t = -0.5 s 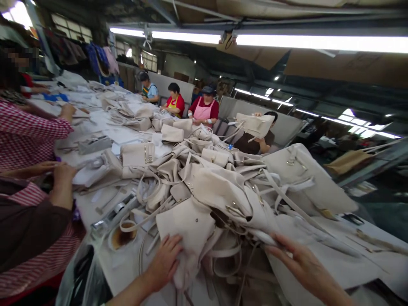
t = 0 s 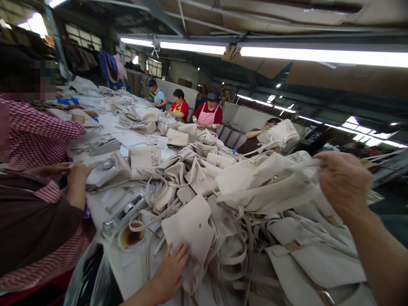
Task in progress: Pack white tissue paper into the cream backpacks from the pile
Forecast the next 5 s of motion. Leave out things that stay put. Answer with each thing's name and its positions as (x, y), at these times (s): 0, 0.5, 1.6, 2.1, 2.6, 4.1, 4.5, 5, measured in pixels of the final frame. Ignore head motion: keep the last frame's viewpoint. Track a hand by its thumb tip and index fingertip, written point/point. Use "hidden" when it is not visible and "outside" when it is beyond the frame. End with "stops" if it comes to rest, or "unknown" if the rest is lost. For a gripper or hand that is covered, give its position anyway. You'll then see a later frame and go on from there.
cream backpack: (268, 183) hidden outside hidden hidden outside outside outside
left hand: (176, 282)/(190, 257) (176, 269)/(187, 258) (253, 292)/(240, 287) unknown

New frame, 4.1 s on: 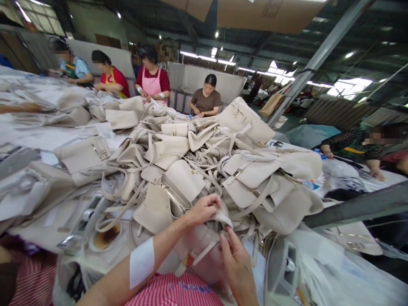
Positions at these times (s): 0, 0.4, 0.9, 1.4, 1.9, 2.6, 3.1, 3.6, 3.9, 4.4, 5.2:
left hand: (215, 214)/(219, 209) (215, 204)/(228, 203) (223, 209)/(233, 209) (221, 245)/(221, 253) (209, 250)/(216, 252) (212, 247)/(207, 242) (212, 246)/(207, 242) (212, 251)/(205, 245) (211, 246)/(209, 244) (217, 246)/(209, 241) (214, 246)/(216, 248)
right hand: (222, 234)/(222, 227) (224, 245)/(220, 234) (219, 228)/(215, 235) (219, 237)/(212, 243) (218, 238)/(213, 235) (214, 252)/(209, 234) (214, 246)/(210, 233) (211, 247)/(209, 235) (215, 247)/(214, 238) (215, 250)/(214, 233) (215, 247)/(217, 233)

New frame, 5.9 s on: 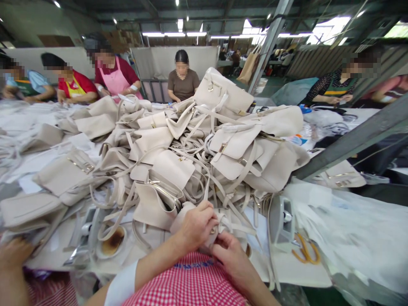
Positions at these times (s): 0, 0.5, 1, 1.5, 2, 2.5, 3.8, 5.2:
cream backpack: (204, 229) (215, 235) (209, 238) (210, 225) (224, 221) (230, 220) (214, 229) (206, 233)
white tissue paper sheet: hidden hidden hidden (257, 226) (257, 226) (257, 226) (273, 252) (225, 247)
left hand: (215, 221)/(216, 227) (210, 231)/(209, 222) (213, 227)/(203, 221) (206, 195)/(204, 200) (212, 192)/(203, 197) (214, 189)/(205, 195) (214, 201)/(213, 199) (211, 221)/(213, 214)
right hand: (208, 247)/(206, 245) (198, 262)/(188, 256) (198, 273)/(191, 269) (232, 235)/(228, 234) (268, 240)/(262, 230) (247, 257)/(243, 246) (282, 249)/(290, 237) (245, 239)/(245, 244)

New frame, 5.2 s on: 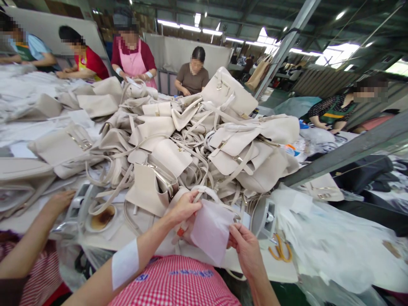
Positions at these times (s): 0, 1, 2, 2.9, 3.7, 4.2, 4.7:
white tissue paper sheet: (211, 229) (195, 227) (206, 231) (206, 234) (211, 239) (215, 242) (211, 242)
left hand: (201, 207)/(204, 202) (202, 207)/(199, 205) (203, 219)/(196, 214) (204, 217)/(197, 217) (199, 218)/(197, 216) (200, 216)/(194, 217) (202, 217)/(193, 225)
right hand: (230, 225)/(228, 231) (204, 217)/(201, 214) (213, 224)/(206, 224) (221, 235)/(216, 231) (220, 235)/(217, 235) (229, 237)/(230, 246) (227, 236)/(228, 243)

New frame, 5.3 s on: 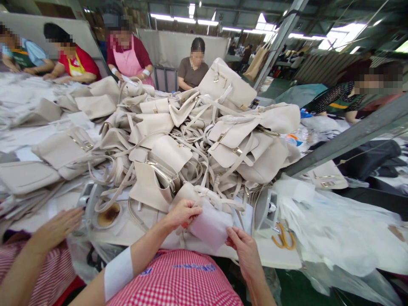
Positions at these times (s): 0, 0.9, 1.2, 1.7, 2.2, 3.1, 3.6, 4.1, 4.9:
cream backpack: (201, 208) (202, 210) (203, 211) (202, 208) (201, 209) (199, 217) (195, 216) (189, 214) (187, 212)
white tissue paper sheet: (211, 226) (213, 228) (212, 229) (211, 220) (212, 223) (194, 233) (188, 235) (184, 231) (183, 228)
left hand: (204, 211)/(197, 216) (202, 212)/(198, 216) (202, 211)/(198, 214) (201, 207)/(198, 210) (201, 210)/(197, 212) (190, 224)/(185, 219) (187, 223)/(182, 217) (174, 228)/(178, 225) (172, 240)/(183, 229)
right hand: (227, 228)/(224, 230) (227, 230)/(225, 234) (229, 232)/(227, 234) (261, 206)/(258, 205) (250, 220)/(239, 229) (200, 224)/(196, 221) (186, 220)/(187, 213) (186, 216)/(189, 211) (186, 215)/(191, 205)

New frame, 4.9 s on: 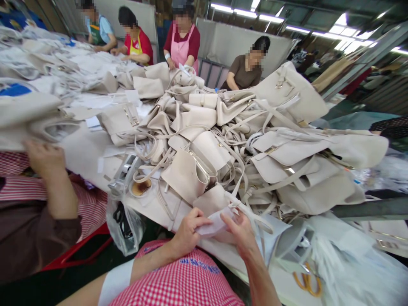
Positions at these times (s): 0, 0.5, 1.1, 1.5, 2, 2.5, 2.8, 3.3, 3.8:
cream backpack: (222, 211) (230, 215) (230, 216) (231, 215) (227, 214) (227, 215) (227, 215) (227, 214) (233, 215)
white tissue paper sheet: (215, 224) (228, 223) (241, 232) (239, 226) (229, 228) (223, 222) (223, 224) (229, 214) (224, 221)
left hand: (203, 230)/(216, 225) (230, 218)/(227, 219) (240, 221)/(243, 219) (245, 215)/(244, 213) (239, 216)/(237, 212) (231, 210)/(230, 211) (232, 206)/(228, 211) (232, 208)/(232, 210) (238, 211)/(229, 210)
right hand: (224, 214)/(225, 205) (236, 211)/(235, 204) (239, 237)/(240, 231) (229, 241)/(227, 227) (244, 226)/(238, 218) (238, 211)/(234, 213) (235, 210)/(234, 216) (235, 208)/(230, 207) (235, 206)/(230, 205)

